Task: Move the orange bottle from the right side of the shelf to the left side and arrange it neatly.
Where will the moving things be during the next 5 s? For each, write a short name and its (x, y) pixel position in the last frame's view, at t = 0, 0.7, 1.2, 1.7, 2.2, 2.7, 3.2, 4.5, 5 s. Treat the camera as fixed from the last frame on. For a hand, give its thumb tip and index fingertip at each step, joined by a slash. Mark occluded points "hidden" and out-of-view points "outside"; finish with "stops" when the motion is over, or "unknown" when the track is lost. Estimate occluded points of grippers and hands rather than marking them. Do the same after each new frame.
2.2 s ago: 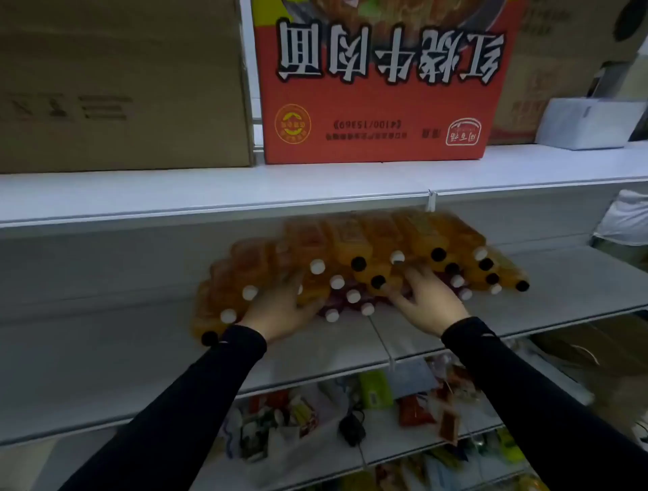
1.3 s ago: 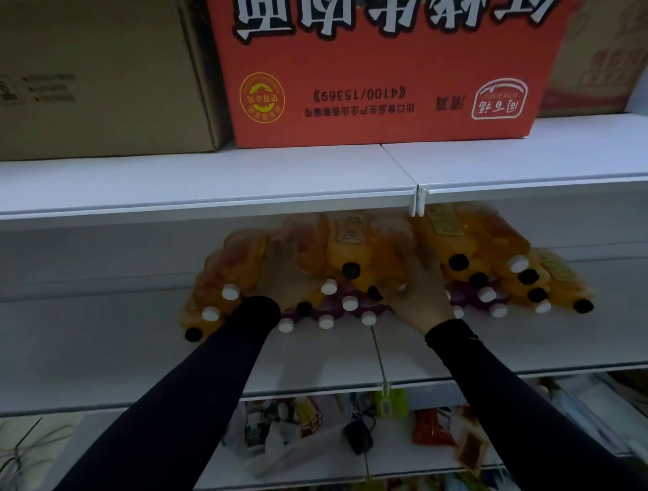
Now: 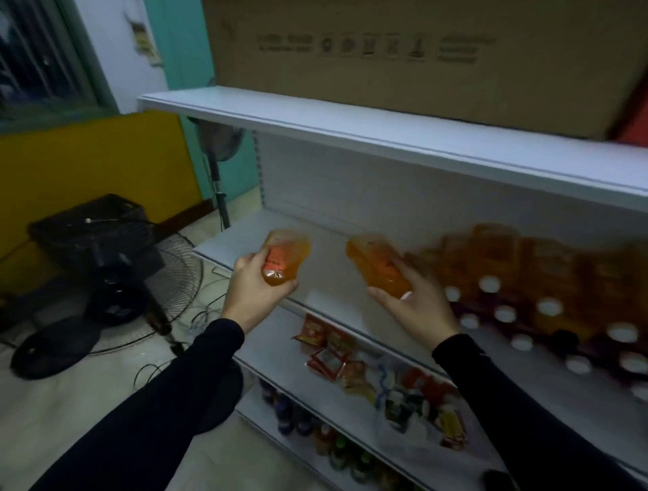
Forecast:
orange bottle with white cap: (286, 257) (255, 240) (261, 219) (260, 212) stops
orange bottle with white cap: (379, 265) (301, 242) (290, 224) (284, 222) stops
orange bottle with white cap: (494, 255) (494, 255) (494, 255) (494, 255) (494, 255) (494, 255) (486, 253) (310, 248) (302, 236)
orange bottle with white cap: (552, 273) (552, 273) (552, 273) (552, 273) (552, 273) (552, 273) (537, 273) (374, 252) (348, 254)
left hand: (297, 281)/(272, 246) (260, 258)/(250, 228) (257, 231)/(251, 208) (250, 215)/(251, 199) (296, 226)/(305, 211) (446, 275)/(453, 259) (493, 289)/(492, 246) (314, 267)/(311, 238) (300, 254)/(304, 230)
right hand: (370, 288)/(388, 250) (287, 257)/(294, 238) (272, 234)/(284, 217) (263, 223)/(279, 213) (346, 249)/(373, 236) (520, 285)/(553, 267) (526, 290)/(547, 274) (352, 261)/(373, 247) (329, 263)/(350, 246)

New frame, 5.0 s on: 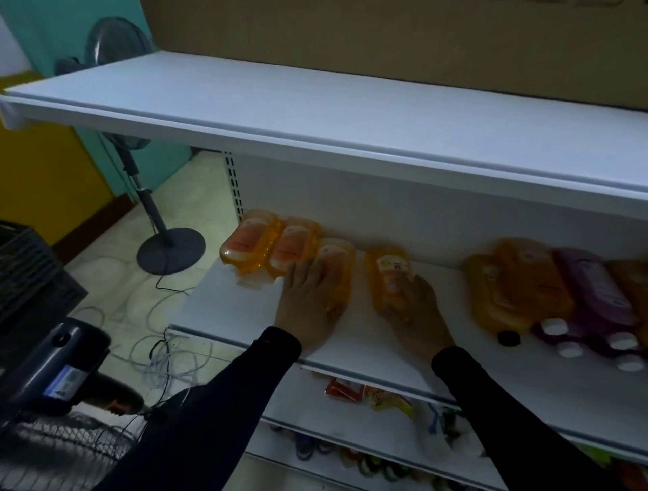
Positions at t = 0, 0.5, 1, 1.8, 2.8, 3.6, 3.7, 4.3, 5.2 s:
orange bottle with white cap: (333, 270) (332, 257) (333, 254) (374, 277) stops
orange bottle with white cap: (390, 278) (376, 261) (376, 269) stops
orange bottle with white cap: (532, 280) (532, 280) (532, 280) (536, 274) (530, 284) (534, 288) (531, 290) (415, 273) (319, 239)
orange bottle with white cap: outside outside outside outside outside outside outside (637, 247) (364, 246)
orange bottle with black cap: outside outside outside outside outside (638, 288) stops
left hand: (343, 300)/(336, 263) (342, 287)/(324, 247) (342, 277)/(335, 244) (618, 333)/(569, 273) (581, 326)/(569, 286) (580, 327)/(583, 289) (578, 331)/(583, 290) (456, 303)/(454, 271) (325, 268)/(310, 219)
right hand: (382, 303)/(398, 271) (352, 281)/(372, 256) (415, 296)/(430, 271) outside outside outside outside (647, 265)/outside (355, 272)/(359, 245)

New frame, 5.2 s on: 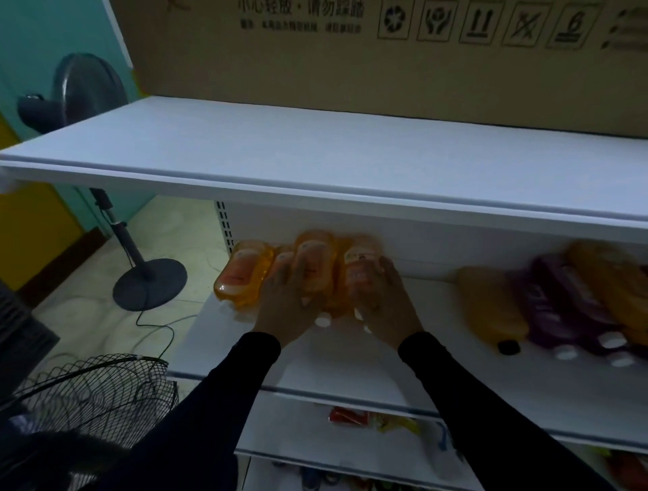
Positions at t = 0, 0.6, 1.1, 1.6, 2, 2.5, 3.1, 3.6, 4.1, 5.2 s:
orange bottle with black cap: (611, 285) (611, 285) (611, 285) (609, 280) (621, 287) outside outside outside outside outside
orange bottle with black cap: (491, 307) (491, 307) (491, 307) (496, 302) (491, 296) outside outside outside outside outside
left hand: (326, 295)/(307, 247) (354, 276)/(348, 252) (526, 331)/(498, 297) (535, 330)/(501, 287) (523, 323)/(494, 290) outside outside outside outside outside
right hand: (356, 296)/(357, 268) (417, 300)/(426, 271) outside (606, 301)/(616, 281) (627, 309)/(642, 285) outside outside outside outside outside

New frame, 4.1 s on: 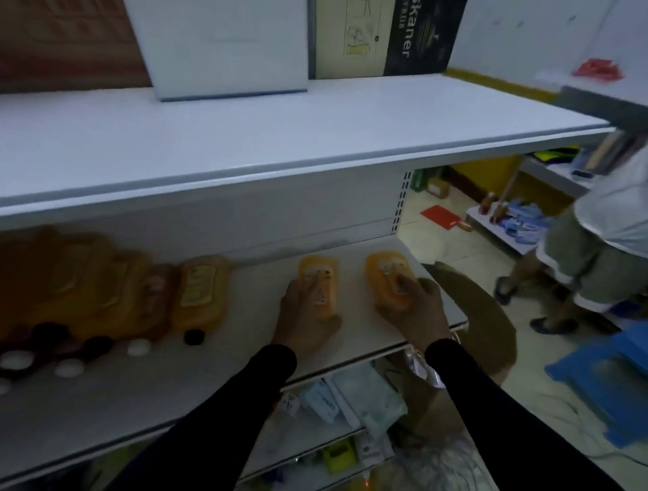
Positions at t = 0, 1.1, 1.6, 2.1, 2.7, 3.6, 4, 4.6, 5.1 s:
orange bottle with black cap: (390, 278) (386, 245) (390, 249) stops
orange bottle with black cap: (319, 284) (351, 260) stops
yellow-label bottle with black cap: (200, 294) (200, 294) (200, 292) (216, 295) (217, 297) (251, 280) (377, 249) (358, 240) (335, 242)
yellow-label bottle with black cap: outside outside outside outside outside outside (282, 289) (311, 267) (308, 266)
left hand: (340, 318)/(323, 274) (304, 281)/(290, 257) (99, 316)/(74, 288) (101, 331)/(92, 289) outside outside (302, 310)/(288, 296) (330, 290)/(300, 263) (299, 301)/(277, 277)
right hand: (379, 308)/(397, 281) (366, 257)/(369, 241) (173, 332)/(184, 284) (212, 329)/(210, 290) (207, 334)/(215, 298) (245, 307)/(263, 280) (362, 276)/(375, 248) (354, 265)/(358, 237) (328, 269)/(334, 242)

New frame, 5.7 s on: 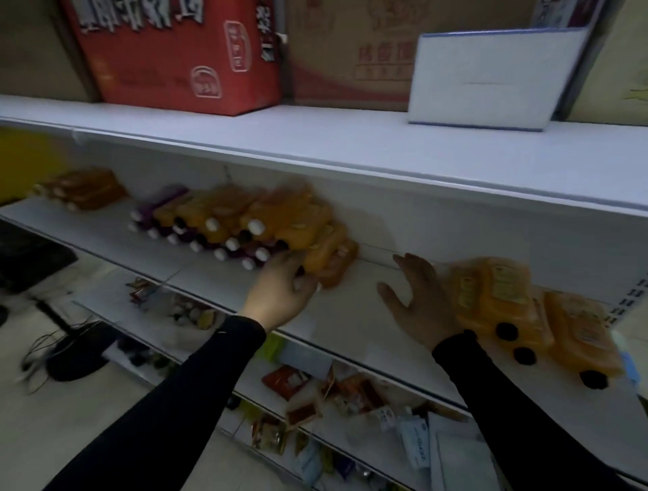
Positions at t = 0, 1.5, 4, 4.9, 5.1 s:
orange bottle with white cap: (231, 208) (222, 213) (38, 179) (100, 187) (101, 187)
orange bottle with white cap: (278, 208) (272, 198) (110, 196) (111, 201) (111, 201)
left hand: (317, 271)/(308, 251) (224, 233)/(217, 206) (23, 188)/(23, 170) (88, 192)/(91, 178) (89, 188)/(92, 179)
right hand: (382, 285)/(394, 256) (247, 200)/(274, 184) (84, 200)/(107, 192) (125, 201)/(148, 190) (124, 201)/(148, 193)

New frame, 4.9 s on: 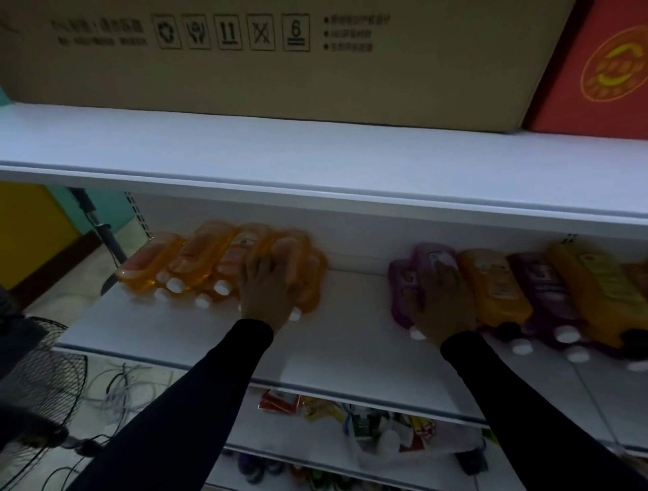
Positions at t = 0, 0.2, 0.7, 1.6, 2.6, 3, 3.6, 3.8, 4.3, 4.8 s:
orange bottle with black cap: (494, 289) (494, 289) (494, 289) (495, 291) (592, 295) outside outside outside outside outside
yellow-label bottle with black cap: (602, 289) (602, 289) (602, 289) (611, 280) outside outside outside outside outside outside
left hand: (297, 278)/(282, 251) (304, 273)/(286, 252) (421, 304)/(411, 279) (522, 332)/(499, 292) outside/(619, 290) outside outside outside outside outside
right hand: (415, 292)/(431, 264) (416, 294)/(425, 268) (514, 338)/(530, 317) (592, 301)/(605, 277) outside outside outside outside outside outside

